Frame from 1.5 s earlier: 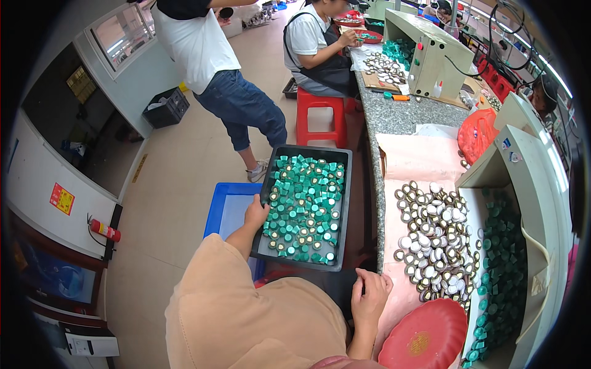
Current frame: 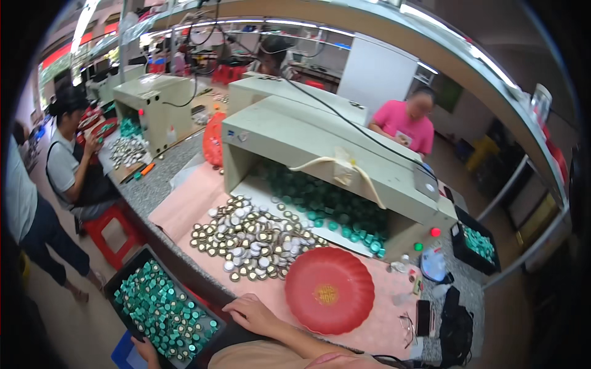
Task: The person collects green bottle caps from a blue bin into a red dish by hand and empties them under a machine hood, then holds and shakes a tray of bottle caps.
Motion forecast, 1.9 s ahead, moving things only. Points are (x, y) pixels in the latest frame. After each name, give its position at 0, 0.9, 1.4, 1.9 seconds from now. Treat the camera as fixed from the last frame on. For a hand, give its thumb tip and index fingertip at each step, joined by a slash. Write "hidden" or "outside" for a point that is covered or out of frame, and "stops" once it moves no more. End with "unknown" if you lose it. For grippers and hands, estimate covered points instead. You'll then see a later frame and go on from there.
black tray of green bottle caps: (163, 309) (165, 295) (165, 293) (157, 301)
left hand: (144, 334)/(132, 330) (145, 320)/(131, 317) (150, 333)/(137, 333) (142, 331)/(136, 335)

